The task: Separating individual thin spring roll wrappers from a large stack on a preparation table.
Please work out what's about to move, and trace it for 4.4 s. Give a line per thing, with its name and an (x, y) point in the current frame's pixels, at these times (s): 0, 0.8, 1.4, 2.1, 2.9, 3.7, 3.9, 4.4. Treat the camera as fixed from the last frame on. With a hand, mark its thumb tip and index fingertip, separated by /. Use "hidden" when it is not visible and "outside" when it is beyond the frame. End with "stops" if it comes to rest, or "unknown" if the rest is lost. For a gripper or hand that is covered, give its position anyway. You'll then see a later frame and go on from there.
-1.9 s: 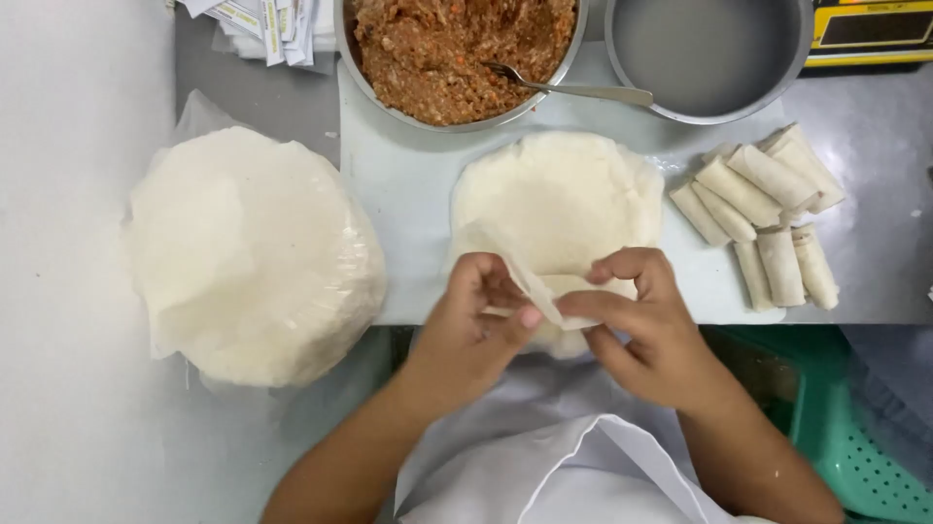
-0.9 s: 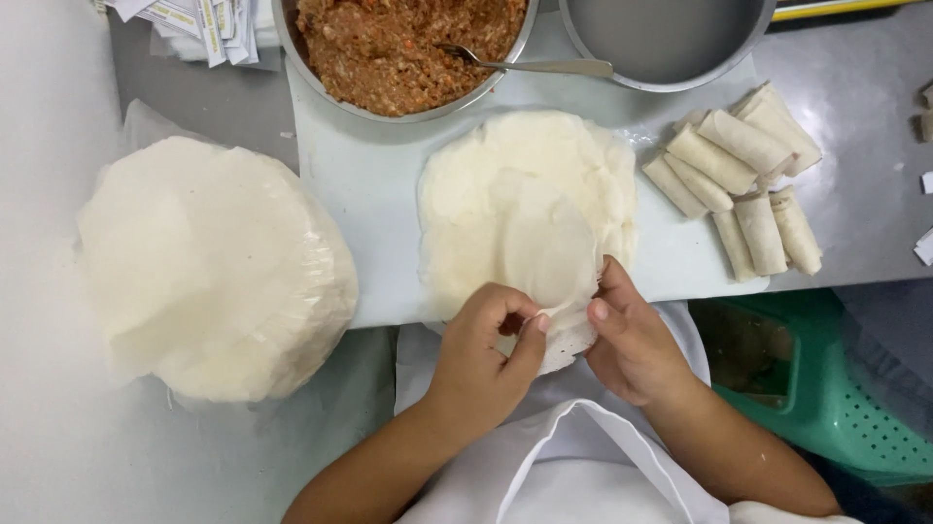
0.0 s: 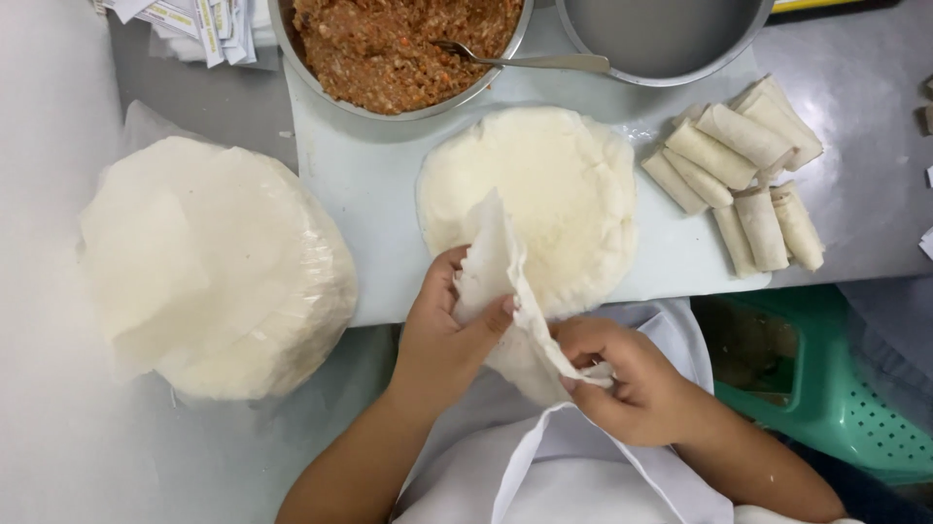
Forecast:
thin spring roll wrapper: (484, 269) (491, 299) (432, 310) (332, 318) (180, 262) stops
thin spring roll wrapper: (536, 342) (654, 267) (744, 257) (718, 272) (573, 208) (521, 228) (545, 228) (559, 252)
left hand: (515, 300)/(488, 259) (437, 281)/(403, 339) (318, 298)/(308, 359) (273, 273)/(272, 299) (42, 236)/outside (541, 303)/(517, 259) (551, 310)/(531, 278) (498, 295)/(497, 291)
right hand: (561, 372)/(550, 359) (727, 256)/(719, 270) (895, 241)/(888, 236) (790, 237)/(780, 248) (622, 245)/(606, 225) (545, 318)/(529, 299) (554, 322)/(536, 296) (580, 309)/(565, 279)

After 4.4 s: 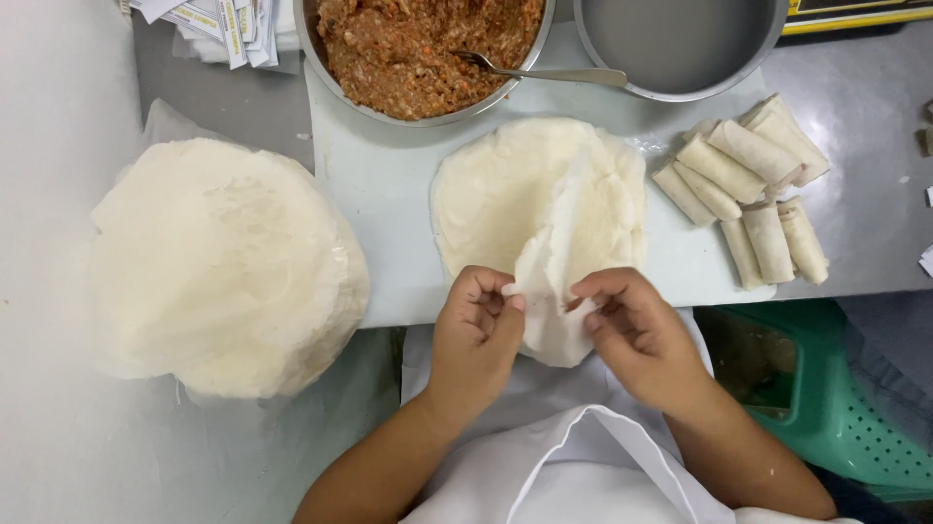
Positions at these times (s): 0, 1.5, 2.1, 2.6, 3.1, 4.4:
thin spring roll wrapper: (536, 269) (485, 250) (374, 309) (166, 243) (150, 265) hidden
thin spring roll wrapper: (571, 262) (675, 253) (793, 258) (744, 245) (447, 385) (213, 250)
left hand: (510, 302)/(509, 298) (414, 231)/(402, 280) (368, 253)/(346, 295) (36, 221)/(41, 231) (357, 444)/(385, 332) (531, 317)/(539, 303)
right hand: (590, 319)/(576, 289) (743, 247)/(742, 216) (832, 244)/(832, 212) (793, 235)/(803, 167) (529, 350)/(552, 367) (620, 298)/(606, 277)

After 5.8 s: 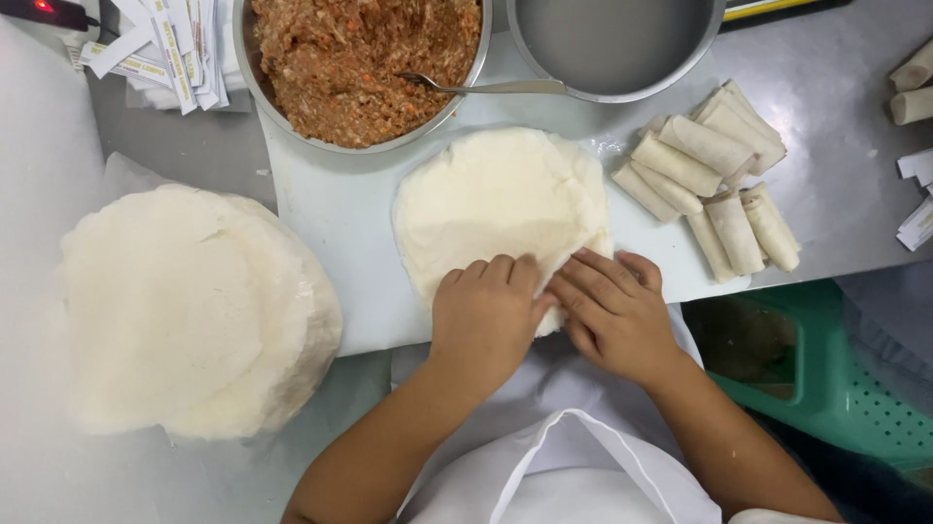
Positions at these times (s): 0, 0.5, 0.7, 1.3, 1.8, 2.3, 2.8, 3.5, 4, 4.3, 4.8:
small bunch of spring roll wrappers: (500, 215) (481, 215) (334, 185) (469, 316) (507, 266) (496, 266) stops
left hand: (549, 303)/(526, 266) (420, 236)/(403, 249) (306, 246)/(289, 266) (388, 365)/(397, 320) (528, 334)/(517, 288) (551, 352)/(538, 318) (532, 331)/(525, 324) (516, 320)/(501, 330) (527, 307)/(522, 294) (522, 314)/(526, 294) (520, 314)/(526, 297)
right hand: (565, 309)/(548, 281) (542, 310)/(525, 276) (542, 307)/(524, 274) (635, 300)/(575, 290) (573, 318)/(552, 295) (575, 350)/(553, 299) (545, 348)/(548, 298) (556, 314)/(572, 258) (564, 305)/(589, 275) (547, 306)/(575, 276) (570, 294)/(597, 249)

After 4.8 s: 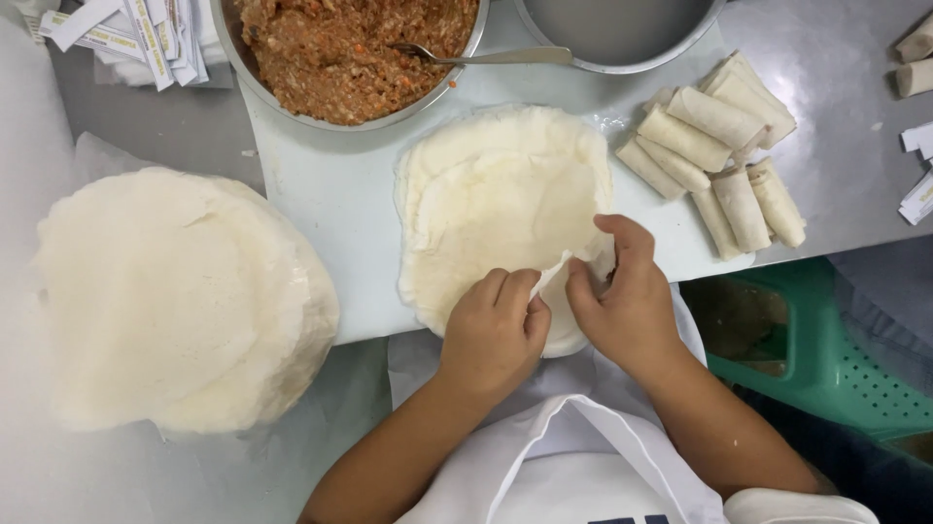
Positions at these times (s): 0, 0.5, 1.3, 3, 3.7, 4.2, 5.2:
small bunch of spring roll wrappers: (503, 247) (527, 245) (654, 246) (491, 228) (490, 233) (491, 230) (567, 270)
thin spring roll wrapper: (551, 272) (555, 241) (488, 246) (169, 292) stops
left hand: (526, 295)/(533, 277) (537, 256)/(538, 248) (440, 230)/(408, 284) unknown
right hand: (577, 273)/(605, 226) (583, 275)/(618, 232) (708, 237)/(712, 198) (575, 283)/(572, 255) (561, 284)/(551, 256) (528, 263)/(535, 211) (605, 239)/(593, 212)

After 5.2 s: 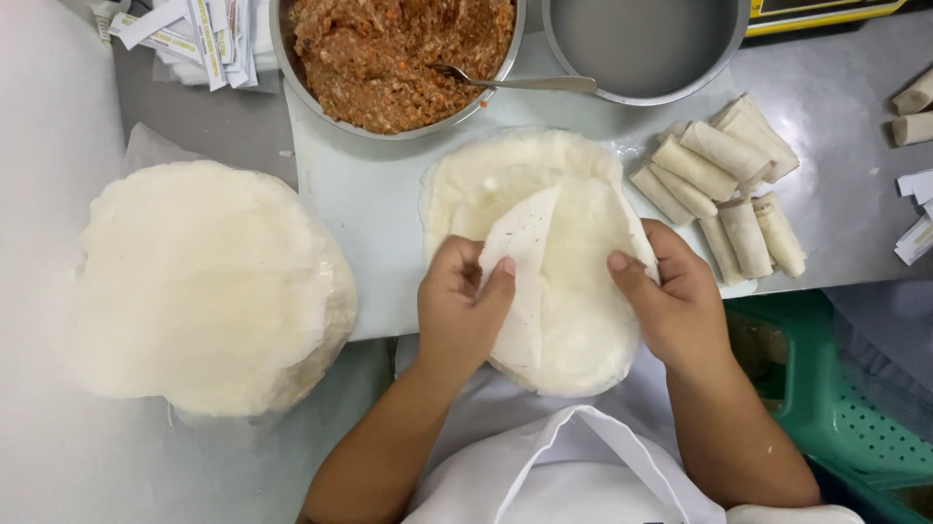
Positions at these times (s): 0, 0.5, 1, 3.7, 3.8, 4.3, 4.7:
small bunch of spring roll wrappers: (580, 284) (602, 277) (601, 325) hidden (824, 380) (515, 258) (512, 266)
thin spring roll wrapper: (518, 274) (498, 278) (534, 311) (376, 347) (383, 363) (171, 309) (194, 297)
left hand: (499, 267)/(492, 269) (475, 264)/(462, 286) (519, 332)/(494, 344) (364, 279)/(365, 312) (392, 285)/(399, 321) (45, 274)/(57, 305) unknown
right hand: (618, 257)/(608, 231) (671, 263)/(656, 242) (635, 278)/(638, 279) unknown

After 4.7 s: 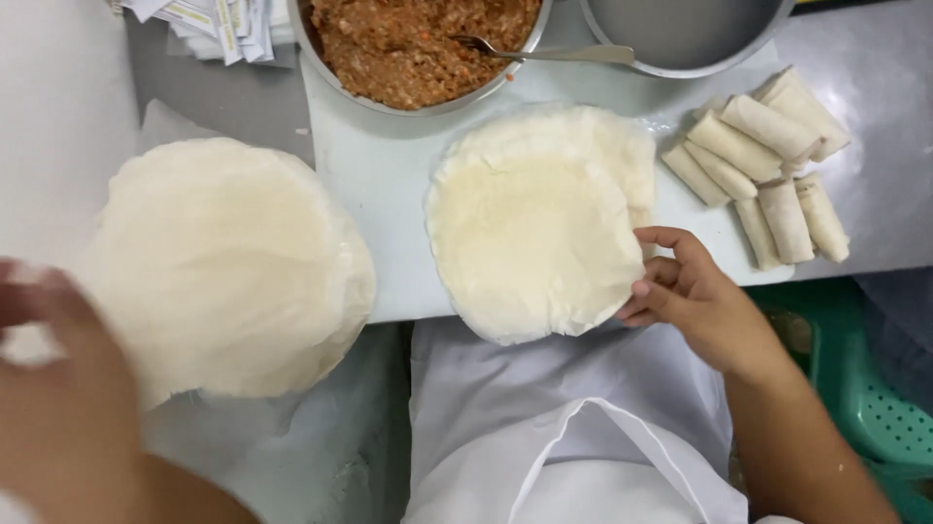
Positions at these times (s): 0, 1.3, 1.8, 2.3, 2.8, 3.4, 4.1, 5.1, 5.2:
small bunch of spring roll wrappers: (532, 247) (525, 236) (604, 259) (681, 231) (678, 271) (641, 336) (703, 314) (523, 334) (513, 330)
thin spring roll wrapper: hidden (589, 256) (572, 246) (525, 241) (513, 274) (525, 314) (493, 341) (469, 394) (458, 393)
right hand: (639, 286)/(633, 246) (580, 293)/(586, 250) (618, 260)/(619, 230) (731, 252)/(714, 184) (746, 291)/(750, 234) (724, 393)/(709, 375) (776, 323)/(787, 299) (569, 339)/(532, 301) (562, 327)/(539, 330)

